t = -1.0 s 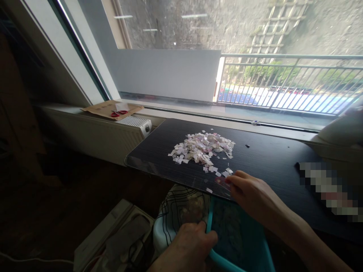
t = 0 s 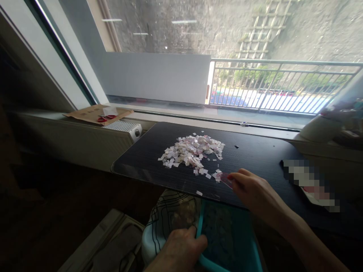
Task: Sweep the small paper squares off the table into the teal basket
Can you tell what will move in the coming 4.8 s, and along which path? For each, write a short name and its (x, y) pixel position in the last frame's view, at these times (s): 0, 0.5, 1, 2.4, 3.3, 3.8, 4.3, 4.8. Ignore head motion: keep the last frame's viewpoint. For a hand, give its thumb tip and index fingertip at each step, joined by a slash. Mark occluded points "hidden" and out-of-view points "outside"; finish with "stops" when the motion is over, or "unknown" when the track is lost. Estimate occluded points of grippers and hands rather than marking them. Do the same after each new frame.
teal plastic basket: (228, 239) (227, 239) (229, 241) (231, 242) (228, 241) (219, 237) (224, 237) (221, 236)
translucent pink scraper: (226, 180) (230, 184) (235, 181) (214, 183) (230, 180) (231, 191) (237, 204) (233, 209)
small white paper square: hidden hidden hidden hidden (224, 183) (229, 194) hidden hidden
left hand: (199, 268)/(199, 256) (196, 271)/(199, 256) (197, 267)/(200, 257) (199, 267)/(203, 258) (197, 264)/(200, 256) (184, 260)/(189, 252) (191, 255)/(196, 253) (188, 255)/(193, 253)
right hand: (232, 181)/(226, 183) (239, 186)/(233, 190) (244, 183)/(239, 186) (222, 187)/(218, 192) (238, 183)/(232, 185) (243, 194)/(234, 195) (251, 209)/(242, 214) (249, 216)/(242, 223)

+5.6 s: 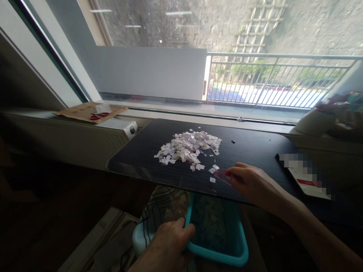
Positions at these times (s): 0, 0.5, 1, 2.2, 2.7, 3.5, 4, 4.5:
teal plastic basket: (216, 228) (218, 228) (219, 228) (239, 239) (239, 244) (233, 236) stops
translucent pink scraper: (222, 175) (223, 178) (221, 177) (217, 183) (208, 195) (222, 177) (227, 179) (231, 183)
small white paper square: hidden hidden hidden hidden hidden (211, 178) (217, 178) (220, 181)
left hand: (186, 253)/(189, 247) (186, 251)/(191, 246) (188, 252)/(192, 246) (209, 262)/(212, 253) (211, 259)/(214, 249) (202, 261)/(206, 252) (202, 262)/(205, 253) (202, 264)/(206, 256)
right hand: (231, 177)/(226, 180) (232, 180)/(226, 183) (230, 178)/(226, 181) (226, 186)/(222, 193) (221, 199)/(217, 209) (232, 179)/(227, 182) (233, 180)/(229, 184) (240, 183)/(237, 189)

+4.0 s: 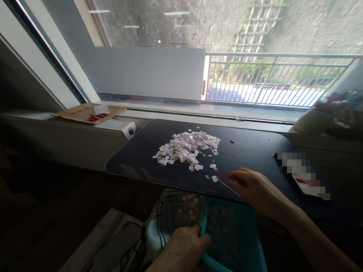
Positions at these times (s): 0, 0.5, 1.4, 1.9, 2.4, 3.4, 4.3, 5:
teal plastic basket: (231, 238) (231, 239) (236, 241) (232, 233) (224, 233) (213, 226) (238, 235) (223, 231)
translucent pink scraper: (225, 179) (229, 183) (204, 189) (211, 184) (230, 184) (218, 167) (215, 174) (225, 170)
left hand: (201, 262)/(204, 254) (200, 264)/(204, 256) (206, 262)/(210, 252) (203, 250)/(205, 245) (193, 252)/(198, 247) (180, 253)/(185, 244) (209, 257)/(212, 247) (191, 254)/(195, 247)
right hand: (232, 180)/(228, 184) (239, 183)/(235, 189) (216, 191)/(214, 200) (223, 187)/(218, 192) (240, 186)/(235, 190) (226, 168)/(224, 174) (222, 178)/(218, 182) (232, 171)/(227, 173)

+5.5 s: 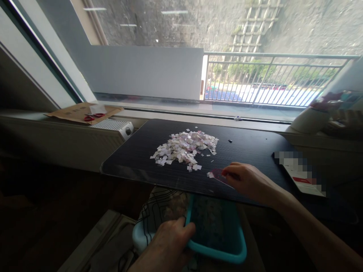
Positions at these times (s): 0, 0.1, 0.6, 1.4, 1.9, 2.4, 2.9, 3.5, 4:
teal plastic basket: (216, 228) (218, 228) (226, 230) (226, 230) (226, 231) (227, 230) (226, 230) (207, 224) (203, 223)
translucent pink scraper: (220, 175) (214, 178) (215, 176) (218, 176) (215, 177) (214, 178) (202, 186) (208, 172) (208, 173)
left hand: (186, 250)/(190, 245) (187, 251)/(191, 244) (196, 251)/(198, 246) (197, 254)/(201, 247) (196, 257)/(200, 248) (198, 256)/(202, 246) (192, 254)/(199, 246) (175, 251)/(179, 246) (175, 251)/(177, 244)
right hand: (227, 176)/(224, 180) (223, 179)/(219, 184) (223, 178)/(220, 183) (226, 178)/(224, 183) (222, 180)/(218, 184) (221, 179)/(218, 184) (214, 186)/(209, 191) (220, 176)/(214, 178) (216, 174)/(215, 180)

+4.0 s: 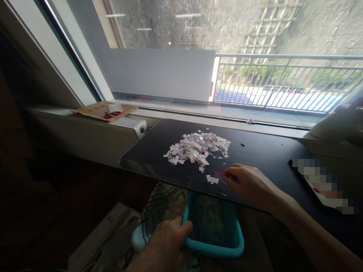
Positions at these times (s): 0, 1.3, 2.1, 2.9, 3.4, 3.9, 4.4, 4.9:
teal plastic basket: (213, 224) (213, 222) (237, 235) (232, 235) (233, 235) (235, 237) (235, 236) (230, 233)
translucent pink scraper: (220, 175) (209, 171) (210, 167) (208, 176) (209, 168) (200, 185) (204, 184) (219, 175)
left hand: (185, 248)/(187, 242) (185, 247)/(188, 241) (205, 263)/(208, 251) (203, 260)/(205, 248) (202, 260)/(205, 249) (204, 255)/(206, 248) (202, 257)/(206, 249) (199, 255)/(202, 247)
right hand: (229, 176)/(227, 182) (218, 174)/(214, 178) (215, 171)/(213, 176) (218, 176)/(214, 181) (216, 173)/(213, 177) (212, 184)/(210, 192) (215, 186)/(214, 195) (228, 178)/(224, 183)

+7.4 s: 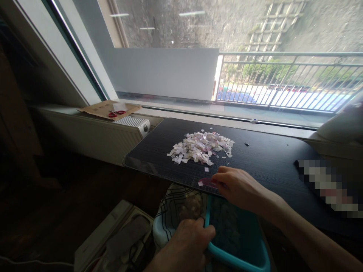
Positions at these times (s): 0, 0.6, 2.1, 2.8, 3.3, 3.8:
teal plastic basket: (236, 233) (237, 234) (218, 226) stops
translucent pink scraper: (206, 182) (213, 192) (231, 162) (229, 172) (223, 165) (220, 185)
left hand: (201, 253)/(207, 246) (200, 251)/(209, 246) (188, 247)/(191, 242) stops
right hand: (220, 181)/(219, 188) (226, 191)/(225, 201) (241, 167)/(236, 170) (236, 173)/(228, 175) (235, 169)/(228, 170) (233, 183)/(227, 189)

